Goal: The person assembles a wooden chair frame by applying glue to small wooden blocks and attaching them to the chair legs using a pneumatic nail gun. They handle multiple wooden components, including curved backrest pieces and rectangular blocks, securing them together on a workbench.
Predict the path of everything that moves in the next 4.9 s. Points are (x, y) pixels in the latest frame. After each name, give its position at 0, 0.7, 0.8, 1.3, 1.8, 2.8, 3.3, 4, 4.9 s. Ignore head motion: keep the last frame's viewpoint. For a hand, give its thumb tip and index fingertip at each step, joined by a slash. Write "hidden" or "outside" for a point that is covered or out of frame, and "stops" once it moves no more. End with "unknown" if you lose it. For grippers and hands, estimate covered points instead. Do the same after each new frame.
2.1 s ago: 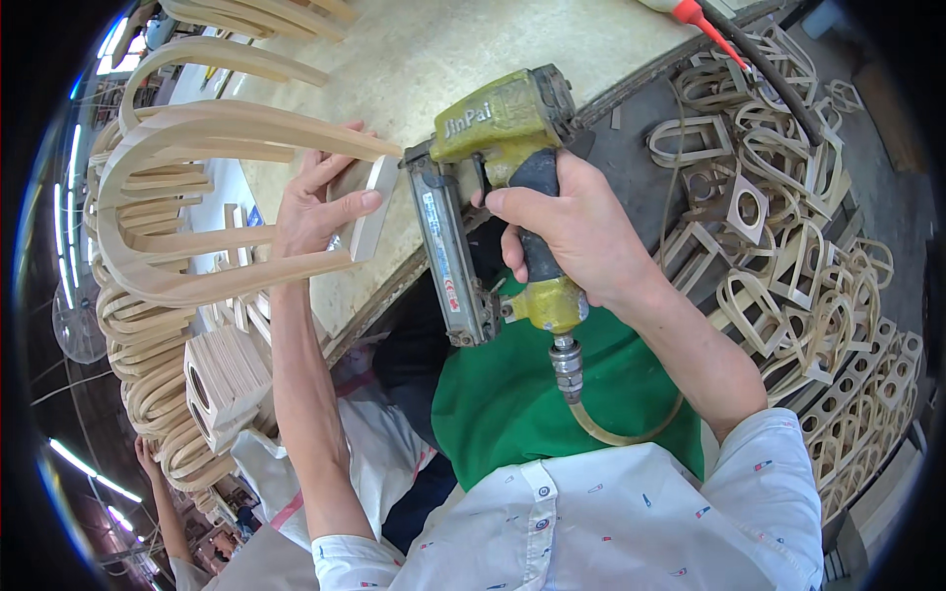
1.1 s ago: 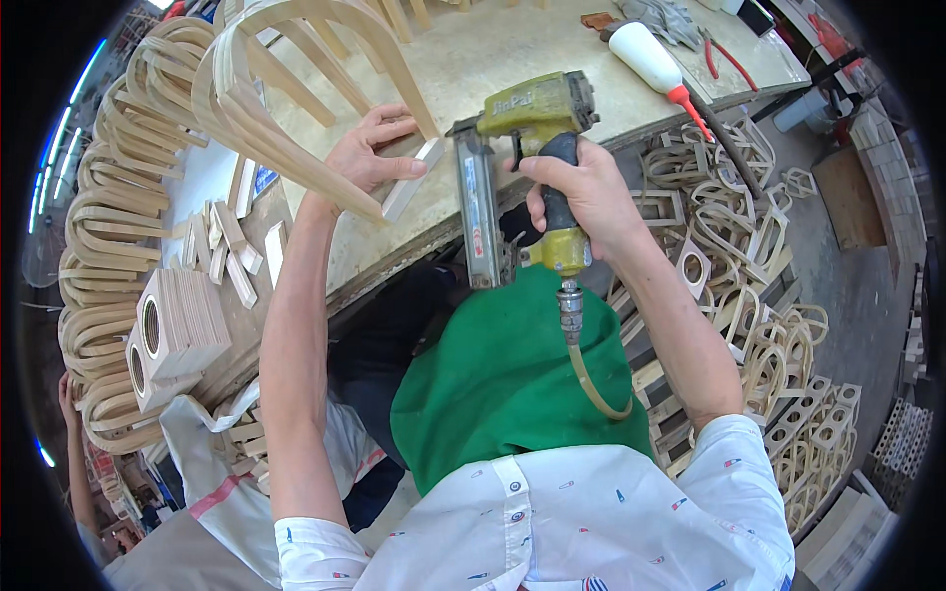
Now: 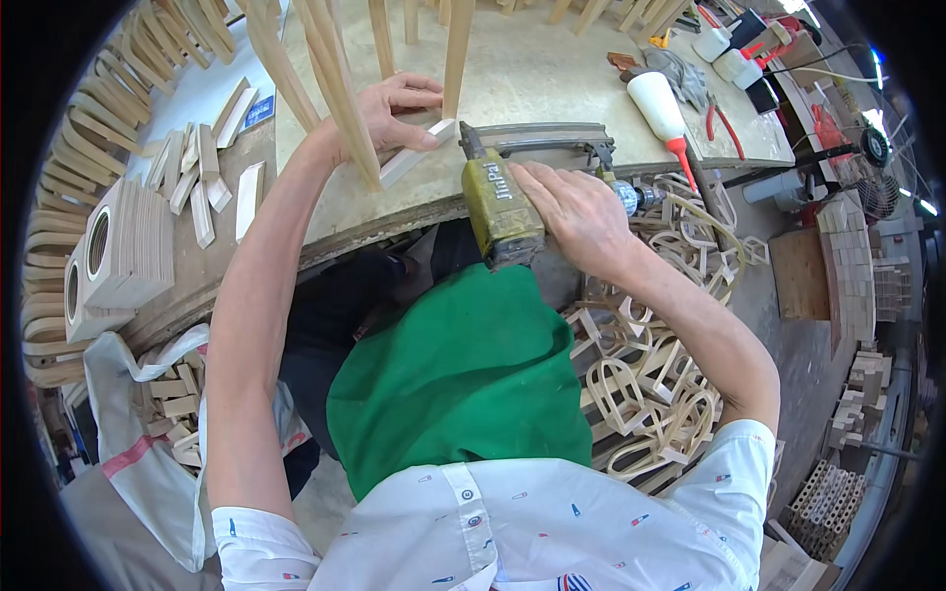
yellow-green pneumatic nail gun: (525, 185) (512, 189) (516, 191) (515, 185) (585, 90) (565, 93) stops
arched wooden frame: (362, 71) (360, 69) (364, 65) (362, 64) (375, 51) (374, 58) (393, 44) (382, 54) (369, 52)
small wooden block: (253, 199) (253, 199) (253, 199) (253, 199) (253, 199) (253, 199) (253, 197) (416, 182) (410, 166)
left hand: (433, 148)/(445, 103) (430, 146)/(442, 102) (432, 147)/(444, 102) (431, 145)/(443, 102) (340, 144)/(343, 129) (320, 196)/(297, 181) (248, 215)/(230, 218) (359, 186)/(360, 153) (387, 200)/(384, 169)
right hand: (539, 205)/(519, 161) (524, 210)/(506, 166) (524, 212)/(505, 170) (528, 206)/(508, 167) (586, 68)/(589, 85) (429, 159)/(443, 143) (481, 140)/(485, 114) (440, 176)/(435, 158) (437, 164)/(434, 157)

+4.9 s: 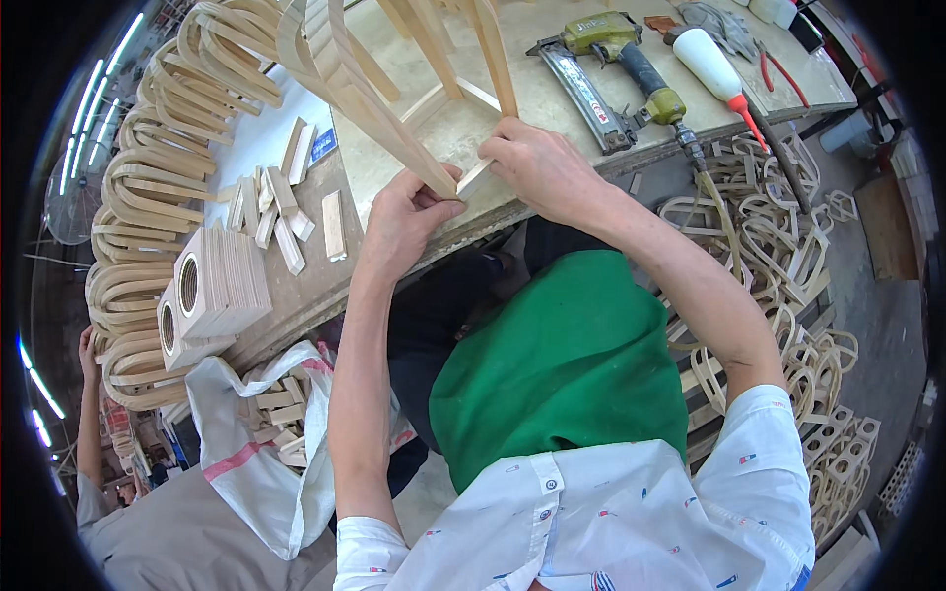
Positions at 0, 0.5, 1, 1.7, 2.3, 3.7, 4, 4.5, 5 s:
yellow-green pneumatic nail gun: (613, 71) (613, 71) (613, 71) (613, 70) (573, 237) (543, 249) (542, 251) (590, 220) (595, 192)
arched wooden frame: (406, 74) (408, 79) (405, 84) (418, 83) (422, 95) (418, 94) (419, 96) (399, 74) (378, 79)
small wooden block: (477, 173) (476, 174) (476, 176) (491, 161) (492, 159) (490, 159) stops
left hand: (462, 209)/(454, 179) (462, 208)/(463, 177) (461, 209)/(468, 176) (460, 205)/(470, 168) (462, 198)/(466, 169) (456, 202)/(467, 164) (455, 200)/(468, 162) (426, 170)/(435, 140) (491, 166)/(503, 112)
right hand: (503, 166)/(499, 160) (497, 165)/(490, 154) (500, 166)/(490, 154) (615, 57)/(635, 54) (584, 241)/(570, 229) (550, 254)/(538, 243) (548, 257)/(536, 248) (606, 223)/(593, 218) (611, 191)/(593, 184)

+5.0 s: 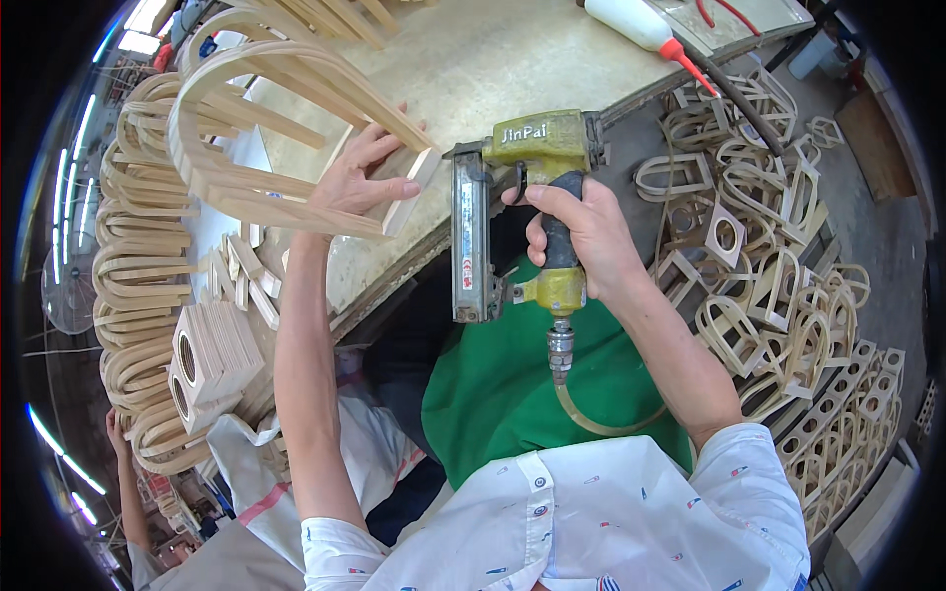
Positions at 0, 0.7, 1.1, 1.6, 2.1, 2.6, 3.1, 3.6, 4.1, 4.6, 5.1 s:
yellow-green pneumatic nail gun: (529, 189) (527, 185) (520, 179) (522, 190) (564, 162) (573, 132) (524, 194) (501, 208) stops
arched wooden frame: (293, 136) (291, 138) (290, 141) (290, 137) (299, 142) (313, 143) (305, 139) (295, 141) (296, 147) (290, 143) (285, 144)
right hand: (534, 189)/(518, 185) (535, 182)/(520, 177) (525, 182)/(514, 176) (528, 192)/(516, 184) (572, 160)/(563, 148) (575, 183)/(555, 153) (545, 208)/(507, 176) (519, 218)/(507, 195) (524, 229)/(518, 207) (526, 226)/(494, 190) (527, 224)/(493, 189)

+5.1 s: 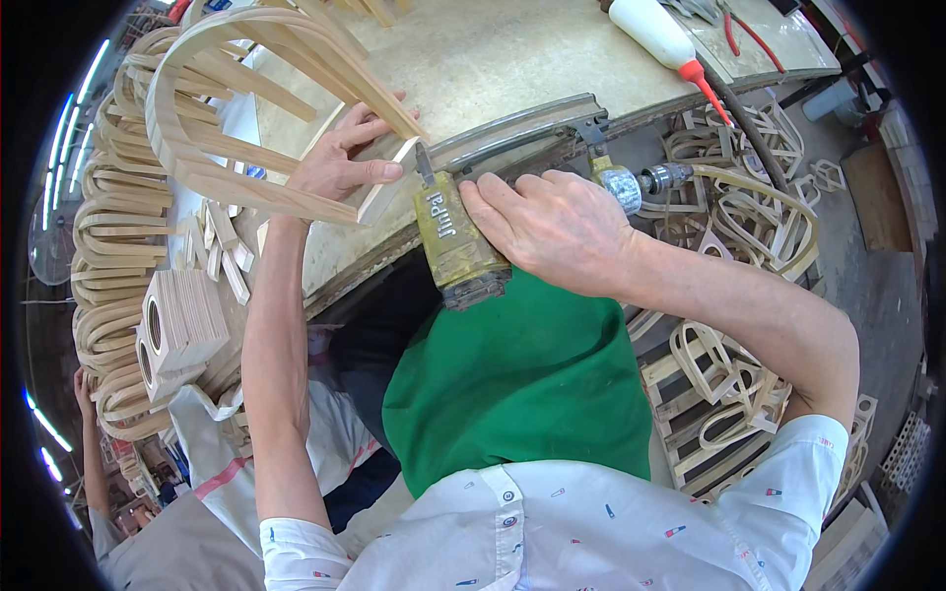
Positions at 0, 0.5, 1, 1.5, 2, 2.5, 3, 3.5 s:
yellow-green pneumatic nail gun: (479, 210) (483, 211) (486, 200) (490, 187) (571, 37) (554, 40) (541, 36) (544, 33)
arched wooden frame: (270, 115) (274, 115) (277, 119) (277, 113) (311, 91) stops
left hand: (400, 176)/(414, 119) (401, 173)/(415, 117) (404, 173)/(418, 117) (405, 175)/(419, 118) (338, 232)/(341, 204) (352, 400)/(350, 385) (371, 391)/(367, 382) (360, 396)/(360, 385)

